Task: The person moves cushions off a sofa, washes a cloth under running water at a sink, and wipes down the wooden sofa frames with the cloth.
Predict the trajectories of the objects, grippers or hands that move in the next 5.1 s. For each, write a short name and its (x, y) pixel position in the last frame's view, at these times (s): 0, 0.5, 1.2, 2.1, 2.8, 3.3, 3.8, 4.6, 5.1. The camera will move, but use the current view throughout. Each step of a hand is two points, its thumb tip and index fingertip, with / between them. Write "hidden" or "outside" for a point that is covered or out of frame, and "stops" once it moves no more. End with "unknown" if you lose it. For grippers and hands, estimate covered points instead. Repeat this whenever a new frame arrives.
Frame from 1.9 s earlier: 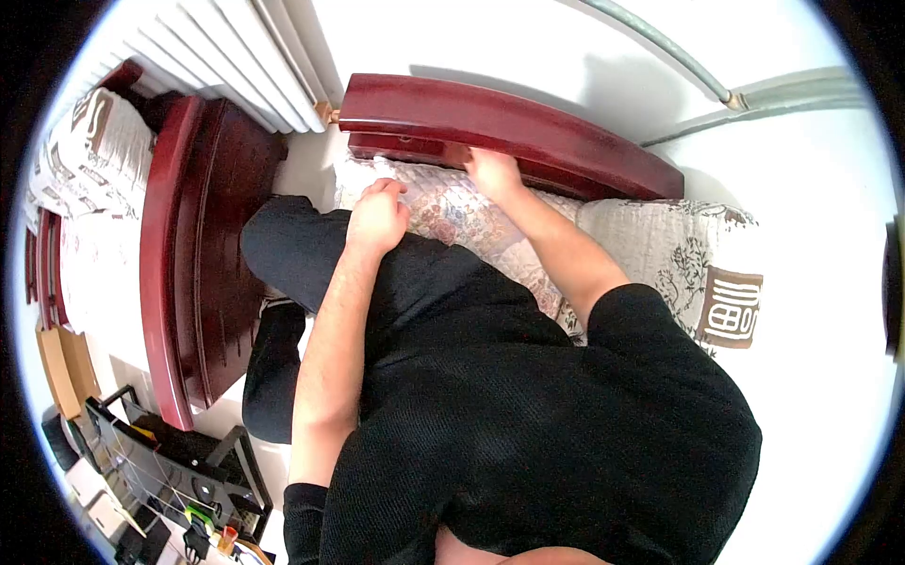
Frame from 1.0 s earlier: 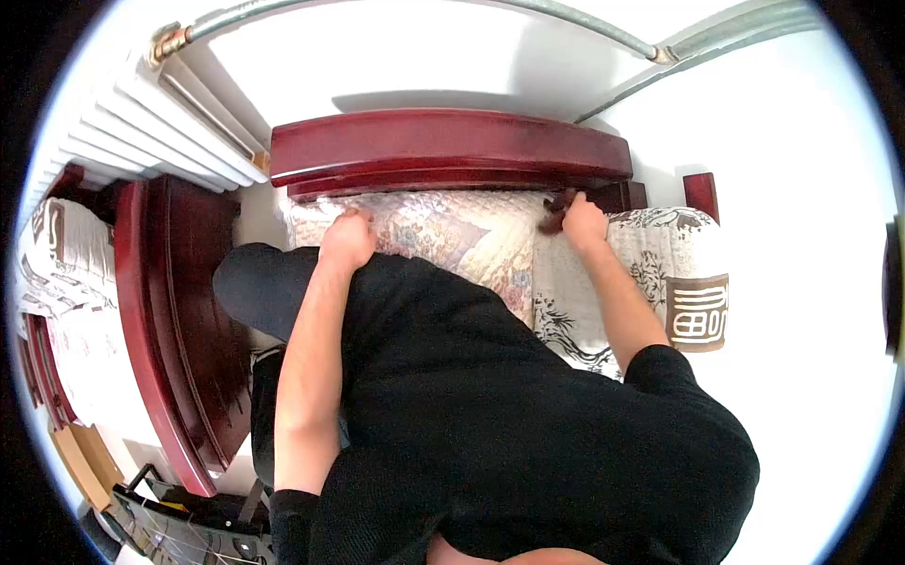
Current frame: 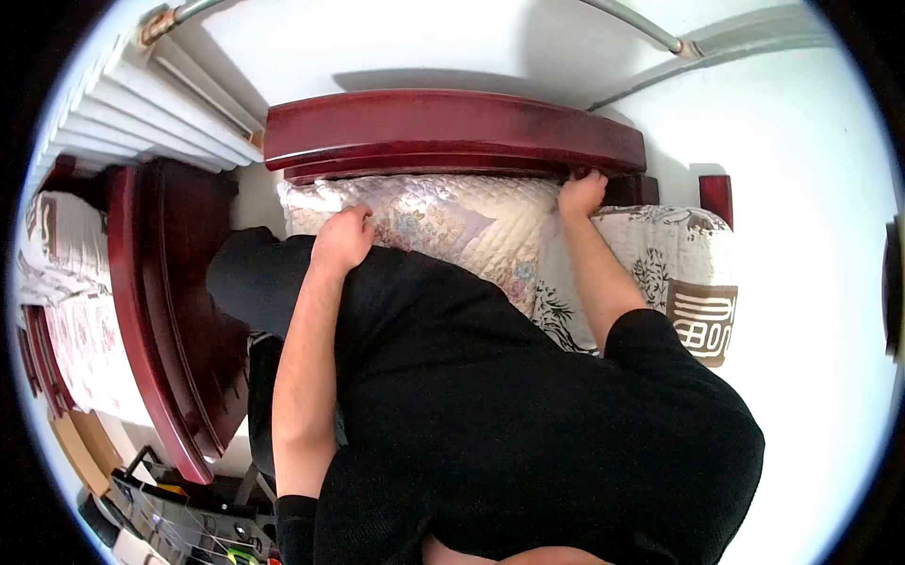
brown cloth: (577, 174) (434, 170) (319, 209) (387, 183) (322, 229) (268, 278) (197, 278) hidden hidden
left hand: (366, 225)/(367, 215) (357, 221)/(348, 193) (299, 200)/(307, 190) (365, 232)/(365, 205) (300, 248)/(306, 243) (256, 280)/(253, 246) (185, 276)/(189, 256) unknown
right hand: (575, 175)/(588, 174) (451, 177)/(441, 147) (327, 210)/(306, 197) (407, 192)/(391, 171) (328, 201)/(321, 198) (307, 304)/(285, 286) (198, 280)/(199, 264) unknown

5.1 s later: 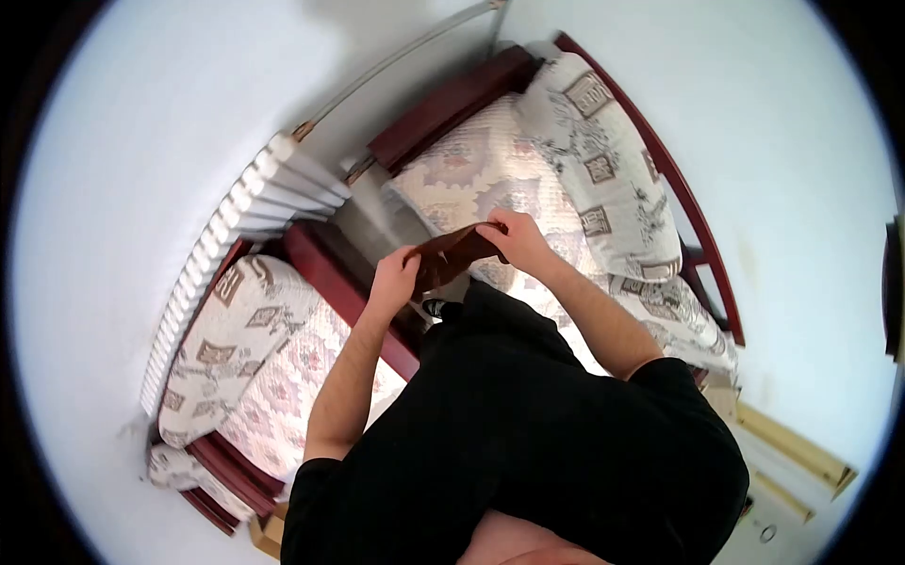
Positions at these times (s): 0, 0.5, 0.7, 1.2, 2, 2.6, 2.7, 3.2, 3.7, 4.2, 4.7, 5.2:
brown cloth: (452, 254) (527, 248) (537, 250) (575, 270) (497, 228) (596, 331) (617, 359) (681, 389) (664, 358) (618, 387) hidden hidden
white patterned back cushion: (601, 167) (601, 167) (601, 167) (603, 171) (566, 252) (615, 348) (631, 364) (688, 377) (687, 364) (676, 358) (678, 388) (521, 498)
white patterned back cushion: (679, 318) (679, 318) (679, 318) (679, 318) (679, 318) (679, 318) (679, 318) (679, 318) (679, 318) (683, 311) (692, 330) (467, 372)
left hand: (414, 259)/(423, 258) (519, 244)/(520, 232) (532, 251)/(533, 237) (562, 259)/(561, 250) (517, 199)/(513, 219) (626, 313)/(613, 327) (643, 340)/(631, 356) (696, 371)/(687, 371) (674, 354)/(674, 335) (622, 389)/(613, 380) (578, 404)/(573, 395) (552, 485)/(550, 468)
right hand: (480, 232)/(490, 233) (534, 300)/(527, 284) (596, 278)/(591, 271) (662, 231)/(681, 227) (617, 331)/(627, 327) (659, 426)/(667, 417) (672, 430)/(682, 420) (718, 412)/(728, 402) (710, 373)/(727, 353) (703, 367)/(704, 348) (702, 392)/(707, 379) (614, 543)/(612, 530)

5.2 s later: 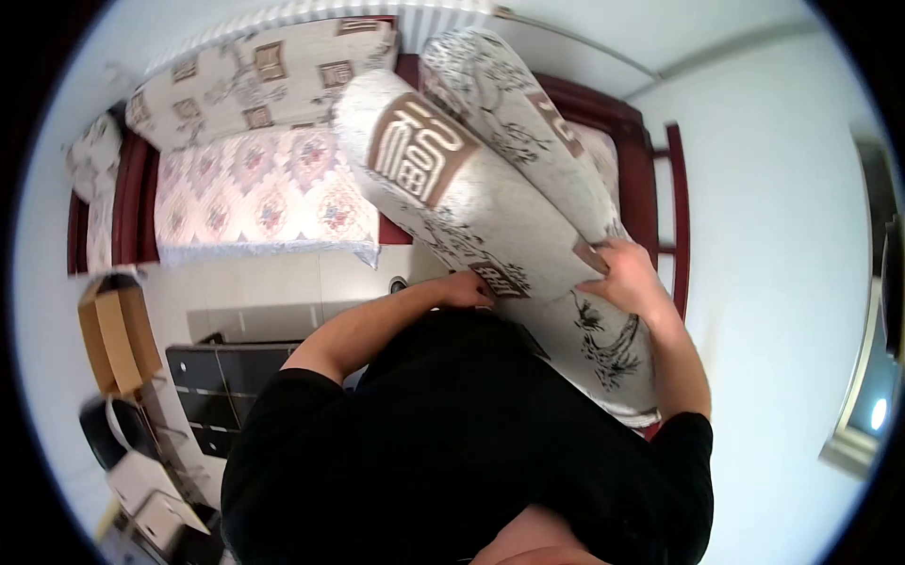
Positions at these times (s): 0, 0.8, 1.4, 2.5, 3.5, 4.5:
brown cloth: hidden (305, 221) (281, 200) (584, 337) (647, 183) (664, 162)
white patterned back cushion: (495, 240) (246, 172) (252, 176) (265, 178) stops
white patterned back cushion: (526, 127) (171, 114) (255, 120) stops
left hand: (486, 300)/(486, 293) (286, 192)/(259, 186) (272, 176)/(268, 169) (599, 298)/(599, 286) (640, 157)/(644, 157) (677, 177)/(669, 166)
right hand: (586, 281)/(592, 253) (230, 112)/(227, 91) (422, 251)/(424, 234) (591, 356)/(584, 356) (656, 204)/(655, 208) (580, 259)/(575, 260)

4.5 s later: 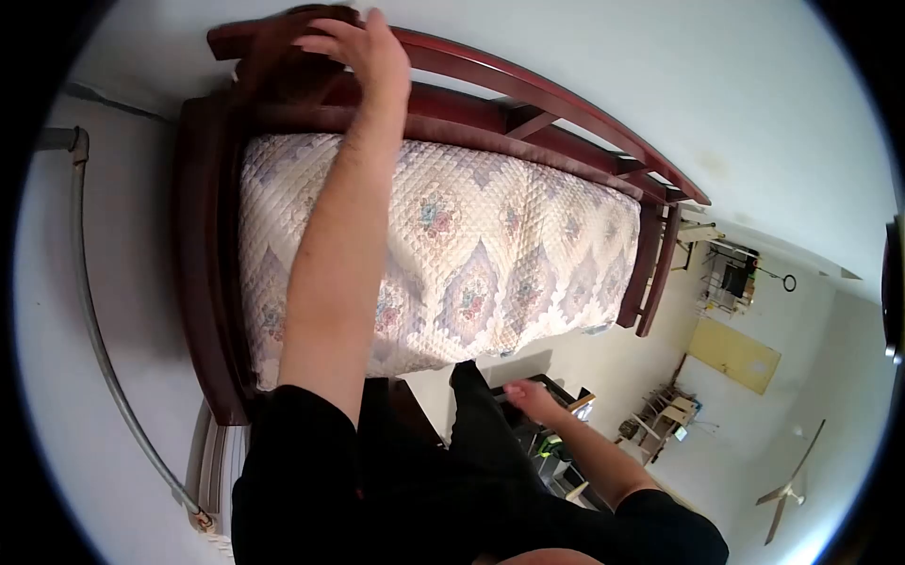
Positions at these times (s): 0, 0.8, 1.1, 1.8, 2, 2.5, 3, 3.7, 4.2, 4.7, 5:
brown cloth: (287, 59) (329, 73) (229, 62) (546, 92) (592, 114) (683, 184) (695, 218) (691, 188) (618, 134) (450, 60) (347, 44)
left hand: (351, 14)/(304, 28) (308, 63)/(315, 45) (241, 55)/(242, 46) unknown
right hand: (511, 389)/(507, 381) (339, 58)/(341, 62) (246, 56)/(248, 65) (548, 109)/(543, 113) (593, 130)/(586, 131) (685, 186)/(677, 187) (708, 206)/(710, 204) (687, 193)/(695, 187) (617, 149)/(628, 133) (423, 90)/(443, 54) (318, 74)/(330, 28)

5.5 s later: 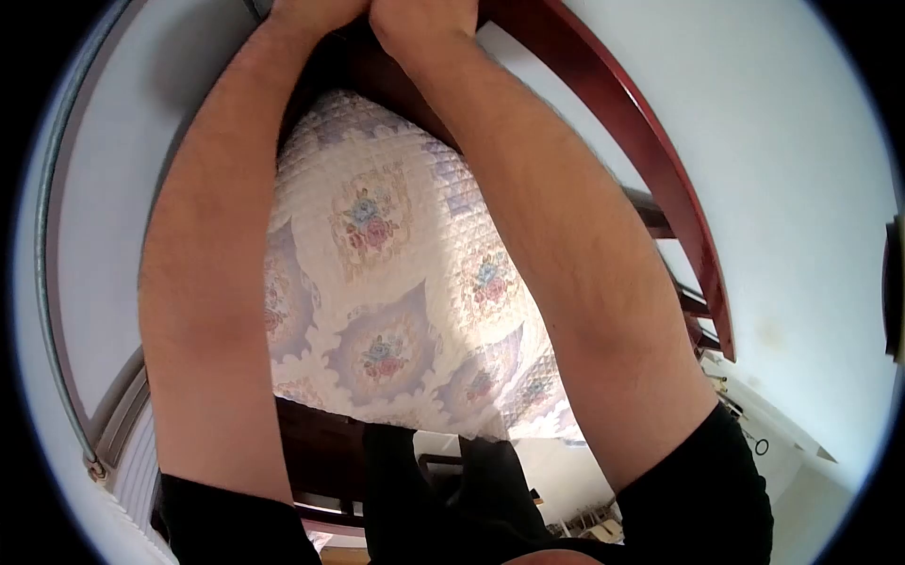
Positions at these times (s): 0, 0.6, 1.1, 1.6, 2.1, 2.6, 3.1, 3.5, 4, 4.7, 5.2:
brown cloth: (569, 66) (579, 108) (693, 259) (715, 325) (719, 348) (707, 341) (694, 316) (697, 318) (698, 337) (693, 317) (691, 314)
left hand: outside (590, 89)/(590, 82) (700, 259)/(700, 260) (718, 326)/(721, 320) (723, 350)/(724, 347) (711, 332)/(713, 327) (675, 338)/(674, 328) (674, 338)/(691, 329) (687, 349)/(703, 341) (669, 341)/(687, 322) (673, 344)/(688, 324)
right hand: outside (570, 145)/(570, 103) (677, 274)/(690, 255) (697, 335)/(707, 322) (706, 351)/(714, 344) (707, 351)/(716, 342) (669, 315)/(688, 304) (680, 323)/(692, 312) (688, 336)/(699, 329) (674, 322)/(687, 308) (673, 318)/(681, 306)

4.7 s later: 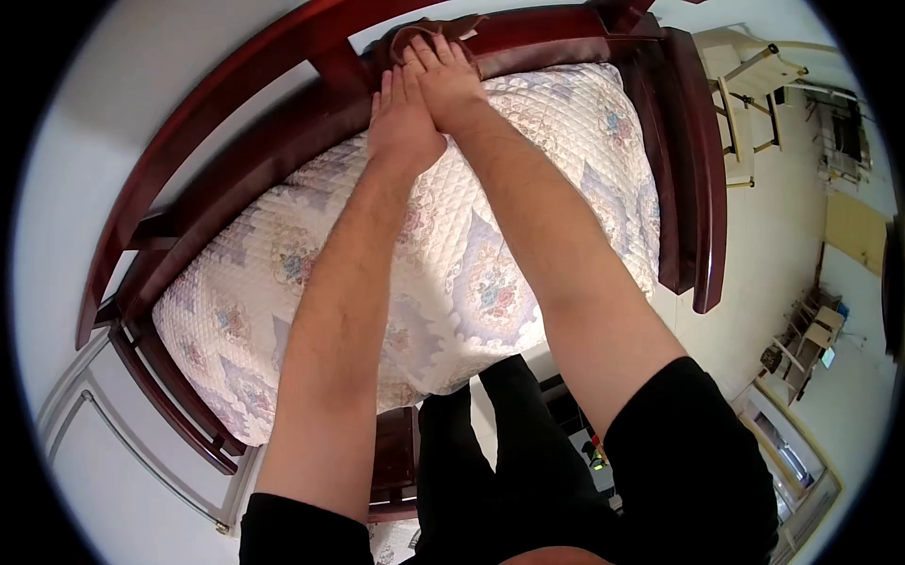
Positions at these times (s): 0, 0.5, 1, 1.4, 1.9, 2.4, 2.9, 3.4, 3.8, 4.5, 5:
brown cloth: (424, 40) (404, 48) (584, 15) (599, 25) (673, 40) (652, 27) (612, 81) (574, 17) (414, 49) (245, 155) (281, 127)
left hand: (429, 123)/(404, 68) (439, 117)/(401, 71) (580, 68)/(578, 24) (597, 72)/(596, 29) (662, 62)/(666, 28) (631, 86)/(627, 60) (591, 198)/(585, 179) (523, 242)/(517, 220) (430, 241)/(427, 220) (241, 201)/(214, 173) (293, 169)/(272, 121)
right hand: (417, 87)/(405, 48) (400, 91)/(381, 66) (583, 56)/(585, 19) (601, 50)/(596, 34) (645, 43)/(639, 19) (649, 39)/(643, 10) (622, 93)/(615, 64) (561, 66)/(553, 24) (393, 105)/(385, 60) (270, 141)/(283, 112) (319, 136)/(295, 99)

